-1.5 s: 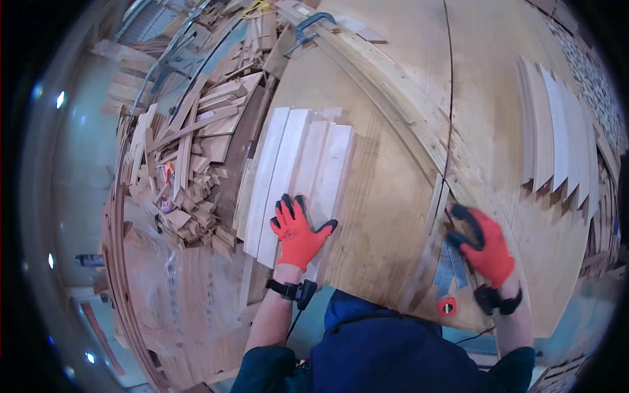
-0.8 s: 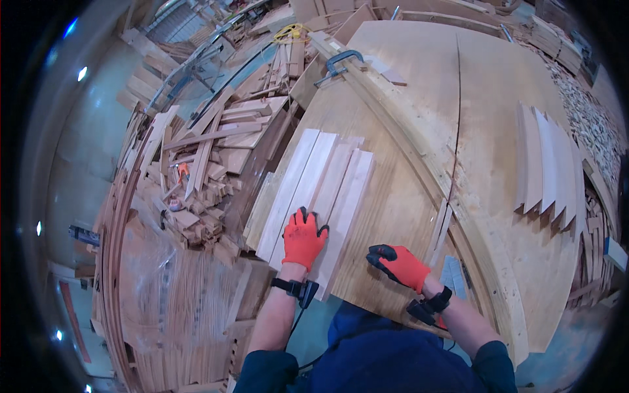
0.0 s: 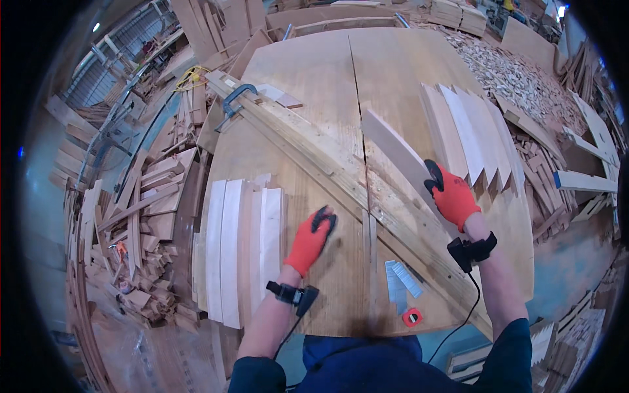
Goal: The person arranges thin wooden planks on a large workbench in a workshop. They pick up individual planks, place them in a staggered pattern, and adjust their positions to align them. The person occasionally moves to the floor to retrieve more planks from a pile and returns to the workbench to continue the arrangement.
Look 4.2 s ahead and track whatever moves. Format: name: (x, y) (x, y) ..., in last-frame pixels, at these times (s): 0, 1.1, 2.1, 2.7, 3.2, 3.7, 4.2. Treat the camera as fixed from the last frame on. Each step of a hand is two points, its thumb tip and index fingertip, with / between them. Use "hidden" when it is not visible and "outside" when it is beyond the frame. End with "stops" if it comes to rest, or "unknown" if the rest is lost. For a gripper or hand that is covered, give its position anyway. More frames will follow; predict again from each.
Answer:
pale pinkish wooden plank: (418, 172) (419, 193) (409, 187) (408, 184) stops
left hand: (328, 219)/(328, 208) (324, 196)/(312, 181) (326, 197)/(311, 181) (327, 193)/(313, 177) (331, 191)/(315, 176) stops
right hand: (429, 187)/(428, 168) (416, 200)/(419, 182) (411, 202)/(414, 183) (413, 201)/(414, 183) stops

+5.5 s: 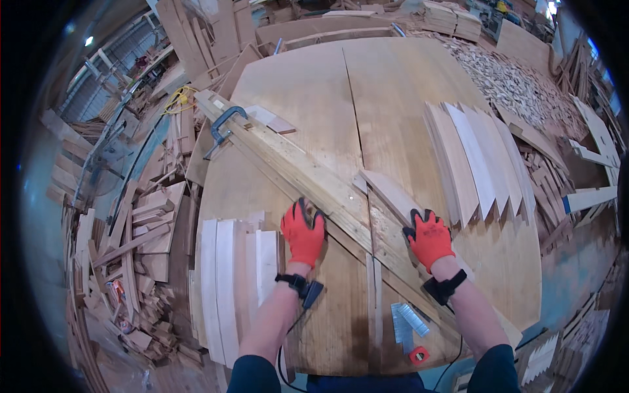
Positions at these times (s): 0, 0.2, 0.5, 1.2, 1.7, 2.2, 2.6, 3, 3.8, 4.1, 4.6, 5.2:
pale pinkish wooden plank: (415, 218) (415, 220) (442, 238) (438, 229) (346, 169) (330, 160) (336, 159) (336, 142) (328, 83) (328, 74) (326, 73) (329, 106)
left hand: (323, 215)/(307, 199) (351, 193)/(336, 177) (367, 190)/(351, 180) (417, 197)/(413, 164) (336, 188)/(334, 169) (335, 185)/(331, 170) (333, 181)/(327, 165) (326, 161)/(322, 147) (329, 101)/(325, 94) (328, 92)/(324, 86) (327, 92)/(323, 87) (323, 126)/(318, 115)
right hand: (412, 236)/(420, 216) (430, 260)/(443, 235) (456, 292)/(473, 264) (449, 285)/(470, 256) (403, 219)/(404, 196) (398, 199)/(399, 187) (395, 196)/(394, 195) (404, 211)/(406, 201) (395, 137)/(405, 136) (392, 125)/(401, 124) (391, 125)/(398, 124) (390, 163)/(403, 163)

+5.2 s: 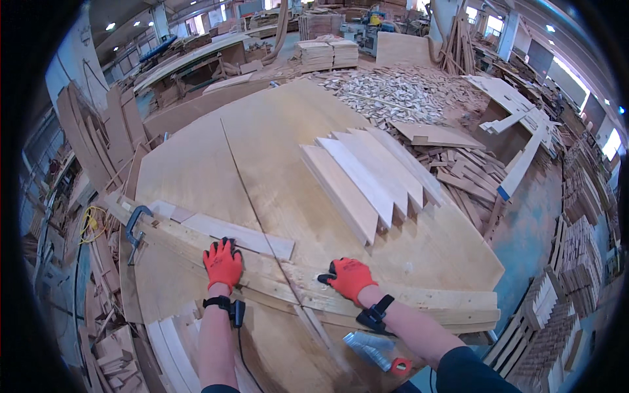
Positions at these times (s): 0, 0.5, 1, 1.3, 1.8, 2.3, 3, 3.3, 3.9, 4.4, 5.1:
pale pinkish wooden plank: (234, 236) (255, 292) (259, 318) (262, 322) (264, 316) (311, 318) (378, 246) (379, 274) stops
whitish wooden plank: (177, 356) (177, 356) (177, 356) (177, 356) (177, 356) (177, 356) (177, 356) outside (286, 334) (358, 265) (365, 284)
small triangular wood offcut: (283, 249) (314, 302) (337, 240) hidden hidden hidden hidden hidden hidden hidden hidden
left hand: (236, 256)/(226, 242) (263, 312)/(247, 295) (280, 334)/(256, 323) (283, 336)/(258, 327) (280, 338)/(255, 327) (272, 342)/(249, 328) outside outside outside (260, 374)/(259, 368) (281, 371)/(255, 368)
right hand: (323, 278)/(335, 270) (319, 312)/(326, 292) (352, 268)/(356, 248) (302, 321)/(296, 295) (291, 329)/(284, 306) (326, 330)/(321, 306) (401, 269)/(402, 243) (384, 303)/(376, 280) outside/(296, 374) (341, 309)/(343, 302) (356, 328)/(352, 305)

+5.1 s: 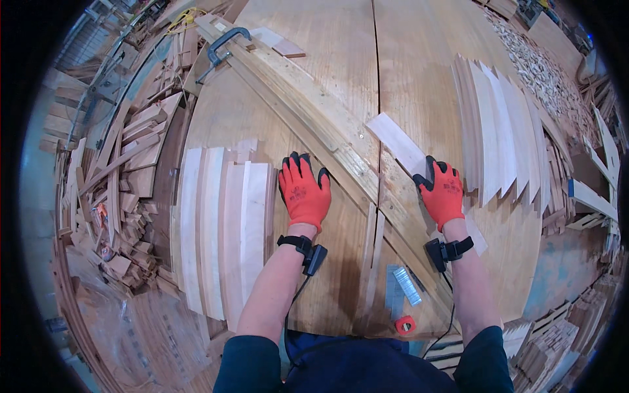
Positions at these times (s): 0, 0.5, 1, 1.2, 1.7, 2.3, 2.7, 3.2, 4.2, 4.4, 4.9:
whitish wooden plank: (428, 177) (423, 172) (419, 171) (420, 172) (422, 171) (424, 164) (421, 171) (419, 178) (466, 191) (482, 203) (498, 183)
small whitish wood offcut: hidden hidden hidden hidden hidden (378, 125) (378, 125) (378, 125) (398, 116) (417, 187) hidden
left hand: (322, 174)/(301, 155) (323, 169)/(302, 151) (327, 163)/(309, 143) (330, 160)/(313, 140) (336, 155)/(319, 134) (336, 153)/(320, 132) unknown
right hand: (420, 183)/(432, 160) (415, 178)/(427, 154) (417, 181)/(428, 161) (420, 181)/(430, 163) (422, 179)/(434, 161) (422, 175)/(437, 158) (418, 177)/(432, 160) (416, 178)/(430, 167) (448, 251)/(468, 225) (454, 264)/(473, 239) (449, 240)/(464, 214)

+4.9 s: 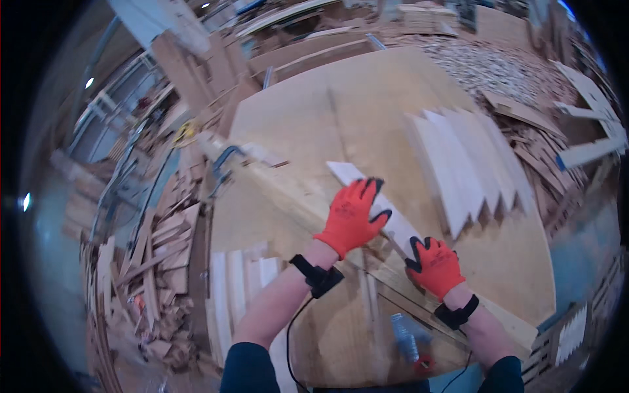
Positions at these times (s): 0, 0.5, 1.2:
whitish wooden plank: (391, 218) (330, 193) (331, 195)
left hand: (383, 212)/(374, 179) (328, 218)/(320, 200) (327, 209)/(320, 195)
right hand: (409, 267)/(415, 242) (378, 224)/(374, 208) (382, 221)/(384, 215)

